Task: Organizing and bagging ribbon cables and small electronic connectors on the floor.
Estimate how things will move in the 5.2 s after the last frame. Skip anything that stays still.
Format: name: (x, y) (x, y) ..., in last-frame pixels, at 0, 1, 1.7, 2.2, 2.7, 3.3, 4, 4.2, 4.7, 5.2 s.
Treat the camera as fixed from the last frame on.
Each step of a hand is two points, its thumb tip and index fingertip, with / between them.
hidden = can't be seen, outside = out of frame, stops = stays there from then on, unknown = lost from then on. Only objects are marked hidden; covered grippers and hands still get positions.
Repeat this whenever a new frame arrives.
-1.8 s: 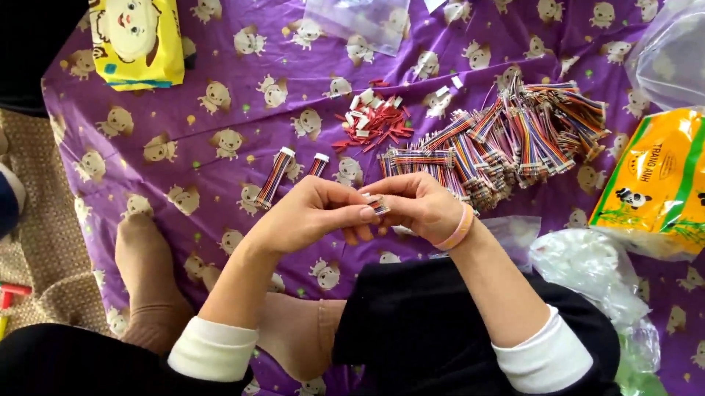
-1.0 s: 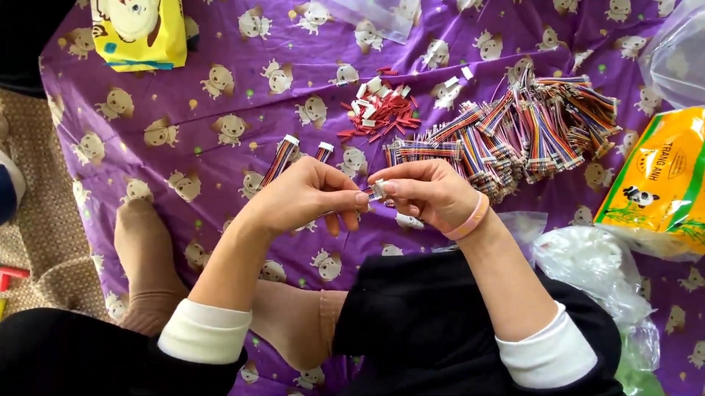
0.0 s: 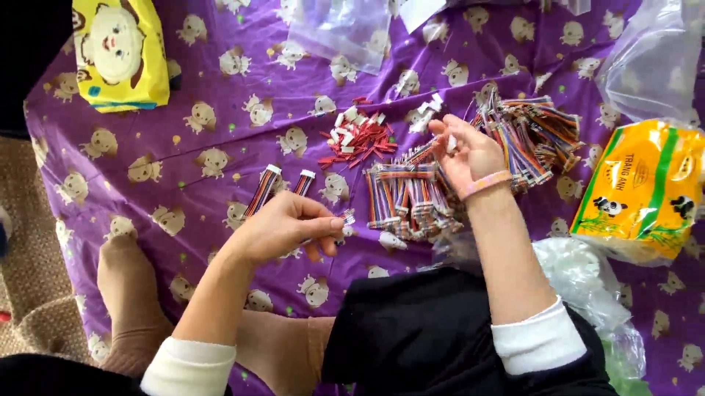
multicolored ribbon cable: (331, 227) (336, 226) (334, 223) (309, 238) (323, 229) (325, 230) (330, 236) (331, 237) (329, 234) (322, 231)
right hand: (449, 129)/(447, 116) (358, 207)/(350, 195) (354, 215)/(346, 201) (361, 216)/(351, 199) (410, 149)/(404, 136) (368, 194)/(358, 182) (360, 212)/(352, 159) (359, 207)/(353, 156) (367, 204)/(357, 197) (367, 212)/(355, 201)

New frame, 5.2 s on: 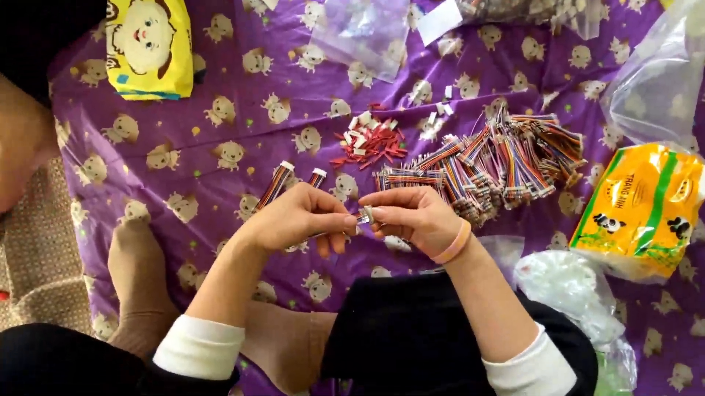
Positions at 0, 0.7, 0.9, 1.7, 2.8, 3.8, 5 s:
multicolored ribbon cable: (336, 228) (329, 234) (324, 234) (345, 223) (348, 218) (345, 212) (347, 207)
small white connector: (369, 213) (364, 214) (361, 216) (358, 215) (365, 213) (363, 207) (358, 200)
left hand: (348, 226)/(352, 234) (345, 228)/(349, 236) (344, 227)/(348, 234) (347, 222)/(349, 231) (345, 208)/(350, 229) (346, 215)/(349, 225) (344, 208)/(342, 214)
right hand: (381, 214)/(370, 201) (374, 217)/(366, 202) (371, 217)/(364, 203) (363, 217)/(360, 206) (370, 213)/(366, 202) (367, 208)/(364, 198) (364, 202)/(360, 192)

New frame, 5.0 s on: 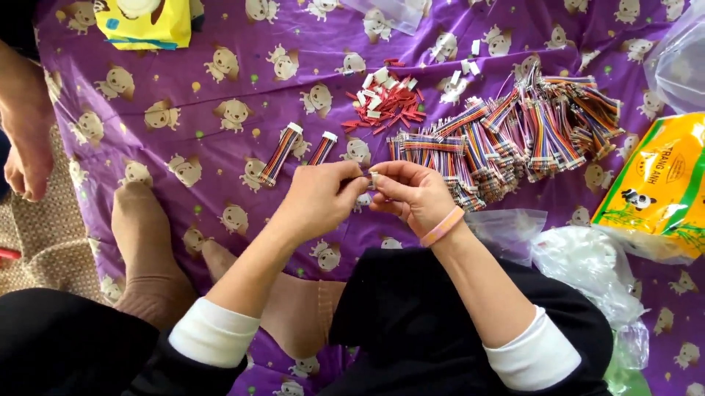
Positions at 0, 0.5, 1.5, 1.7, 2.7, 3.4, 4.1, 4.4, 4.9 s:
multicolored ribbon cable: (361, 185) (290, 146) stops
small white connector: (372, 178) hidden hidden hidden hidden hidden hidden hidden (315, 136)
handful of white connectors: (376, 86) (376, 86) (376, 86) (376, 86) (376, 86) (382, 86) (458, 45) (432, 90) (604, 131)
left hand: (359, 185)/(356, 192) (374, 95)/(369, 77) (390, 69)/(395, 62) (399, 76)/(402, 67) (379, 66)/(390, 49) (362, 91)/(355, 87) (355, 54)/(362, 48) (418, 50)/(412, 65) (445, 131)/(455, 112)
right hand: (379, 180)/(375, 169) (408, 155)/(401, 147) (421, 81)/(420, 60) (429, 76)/(424, 62) (422, 91)/(424, 81) (402, 98)/(407, 87) (445, 40)/(432, 50) (439, 52)/(414, 70) (575, 91)/(558, 77)

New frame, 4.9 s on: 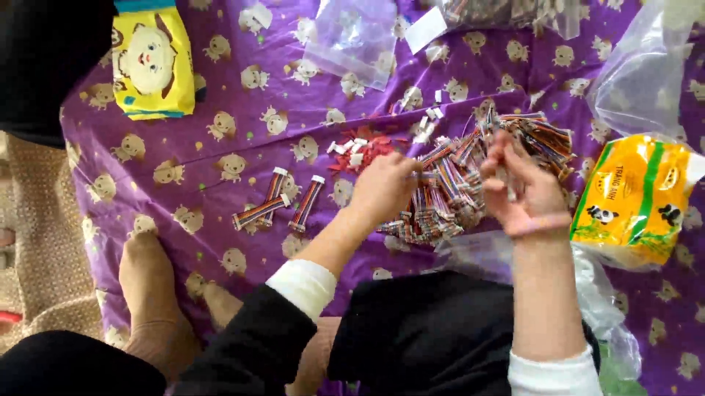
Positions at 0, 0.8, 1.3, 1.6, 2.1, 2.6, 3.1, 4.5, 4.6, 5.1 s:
multicolored ribbon cable: hidden hidden (409, 174) (382, 194) (372, 181) (367, 187) (370, 221) (377, 230) (376, 228) (373, 205)
handful of white connectors: (508, 185) hidden hidden hidden hidden hidden hidden hidden hidden (425, 199)
left hand: (410, 183)/(417, 166) (422, 172)/(412, 167) (410, 170)/(410, 163) (382, 176)/(382, 175) (377, 197)/(385, 197) (375, 192)/(380, 192) (384, 198)/(391, 203) (388, 212)/(396, 220) (389, 209)/(395, 219) (372, 209)/(374, 209)
right hand: (508, 145)/(494, 134) (466, 155)/(453, 165) (449, 158)/(441, 162) (389, 207)/(383, 217) (378, 222)/(372, 222) (373, 225)/(377, 233) (392, 191)/(385, 192) (388, 199)/(383, 199) (389, 196)/(383, 197) (402, 192)/(384, 184)

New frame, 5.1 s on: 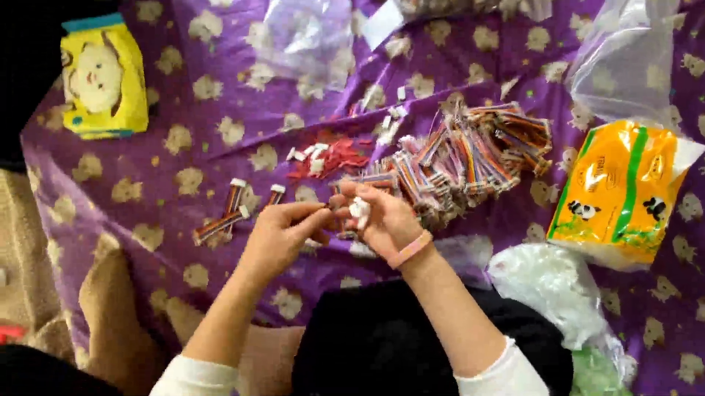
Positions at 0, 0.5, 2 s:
multicolored ribbon cable: (328, 209) (327, 222) (321, 238)
handful of white connectors: (359, 211) (363, 220) (364, 239)
left hand: (326, 215)/(331, 212) (326, 222)/(334, 218) (311, 246)/(323, 242)
right hand: (359, 192)/(342, 185) (358, 206)/(335, 189) (342, 231)/(329, 222)

